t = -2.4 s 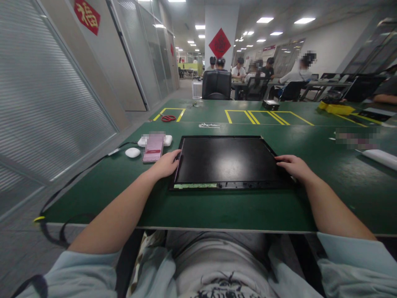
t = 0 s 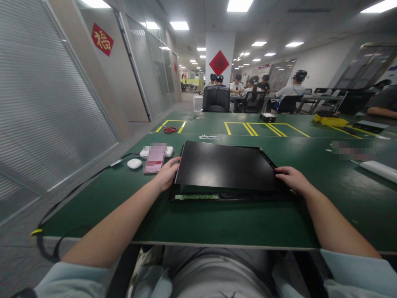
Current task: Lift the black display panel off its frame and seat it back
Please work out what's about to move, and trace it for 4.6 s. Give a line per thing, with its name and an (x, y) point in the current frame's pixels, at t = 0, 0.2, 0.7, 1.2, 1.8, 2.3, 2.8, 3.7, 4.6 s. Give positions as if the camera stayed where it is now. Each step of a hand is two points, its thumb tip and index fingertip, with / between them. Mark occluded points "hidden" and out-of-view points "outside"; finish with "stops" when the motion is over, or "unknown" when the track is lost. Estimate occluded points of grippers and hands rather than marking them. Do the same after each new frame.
black display panel: (226, 166) (226, 166) (226, 167) (227, 167) (225, 166) (226, 165) (226, 161) (249, 159) (308, 156)
left hand: (187, 163)/(183, 158) (187, 164)/(184, 160) (188, 164)/(185, 161) (189, 165)/(188, 161) (186, 164)/(188, 158) (188, 167)/(187, 159) (188, 165)/(187, 152) (187, 164)/(189, 161) (191, 177)/(190, 169)
right hand: (275, 175)/(273, 172) (275, 175)/(273, 172) (276, 175)/(274, 172) (276, 175)/(273, 172) (276, 175)/(274, 173) (277, 174)/(275, 173) (275, 169)/(274, 167) (299, 164)/(296, 159) (322, 167)/(334, 169)

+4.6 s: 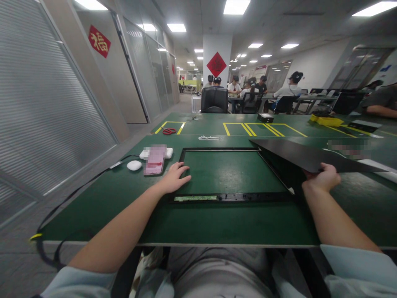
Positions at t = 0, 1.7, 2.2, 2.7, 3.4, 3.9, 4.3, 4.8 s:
black display panel: (305, 155) hidden (291, 152) (270, 152) (237, 160) (218, 156) (223, 160) (222, 162)
left hand: (191, 178)/(190, 170) (190, 177)/(189, 170) (190, 177)/(189, 169) (189, 175)/(189, 168) (181, 164)/(184, 156) (172, 156)/(173, 147) (176, 160)/(175, 150) (180, 163)/(177, 153)

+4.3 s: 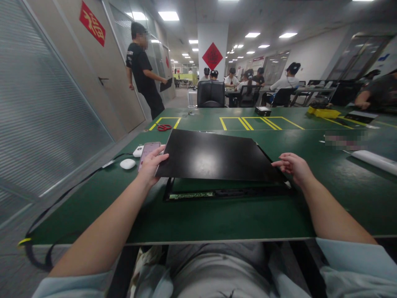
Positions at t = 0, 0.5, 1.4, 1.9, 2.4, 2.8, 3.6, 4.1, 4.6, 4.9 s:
black display panel: (218, 156) (218, 157) (223, 161) stops
left hand: (170, 157)/(169, 147) (174, 160)/(171, 150) (180, 164)/(177, 155) (180, 163)/(177, 153) (179, 160)/(182, 152) (179, 164)/(183, 153) (180, 164)/(184, 155) (181, 167)/(185, 156) stops
right hand: (279, 160)/(282, 157) (277, 158)/(282, 158) (277, 160)/(281, 164) (276, 160)/(279, 163) (275, 164)/(274, 163) stops

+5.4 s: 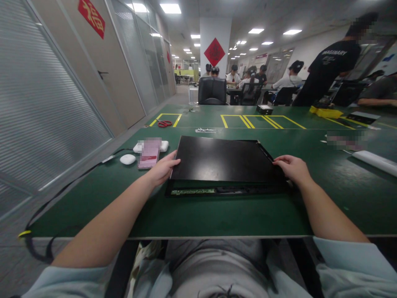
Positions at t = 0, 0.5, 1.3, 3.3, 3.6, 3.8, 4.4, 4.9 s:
left hand: (182, 162)/(184, 149) (182, 165)/(188, 153) (184, 164)/(185, 153) (181, 170)/(180, 158) stops

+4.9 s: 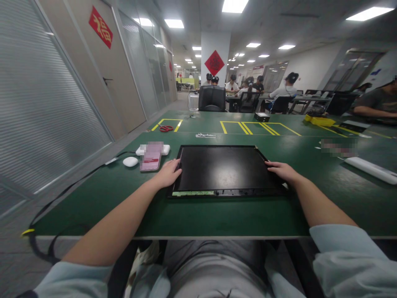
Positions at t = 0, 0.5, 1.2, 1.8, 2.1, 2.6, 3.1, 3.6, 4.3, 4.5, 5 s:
black display panel: (225, 167) (225, 167) (222, 164) (222, 163) (223, 162) (223, 161) (224, 157) (225, 151) (237, 155) (248, 152) (287, 144)
left hand: (181, 170)/(182, 160) (177, 171)/(179, 156) (178, 162)/(177, 153) (180, 159)/(178, 152) (180, 158)/(183, 155) (184, 162)/(186, 153) unknown
right hand: (267, 168)/(263, 164) (268, 170)/(264, 166) (267, 171)/(264, 166) (267, 171)/(264, 166) (267, 171)/(264, 166) (267, 171)/(264, 166) (269, 166)/(268, 162) (279, 159)/(276, 154) (298, 158)/(294, 155) (307, 157)/(301, 150) (307, 159)/(316, 153)

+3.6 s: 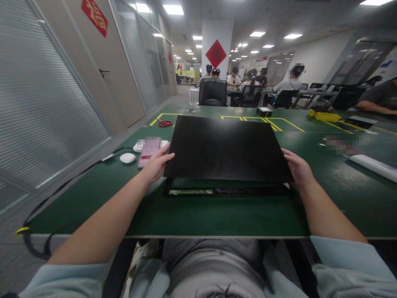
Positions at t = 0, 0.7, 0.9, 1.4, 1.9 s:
black display panel: (226, 147) (238, 152) (250, 148) (291, 141) (304, 146)
left hand: (178, 156)/(180, 140) (180, 154)/(186, 152) (183, 161)/(186, 159) (183, 170)/(185, 165) (184, 171)/(186, 166)
right hand: (282, 156)/(279, 151) (302, 156)/(298, 153) (312, 155)/(307, 148) (312, 157)/(322, 151) (313, 158)/(330, 154)

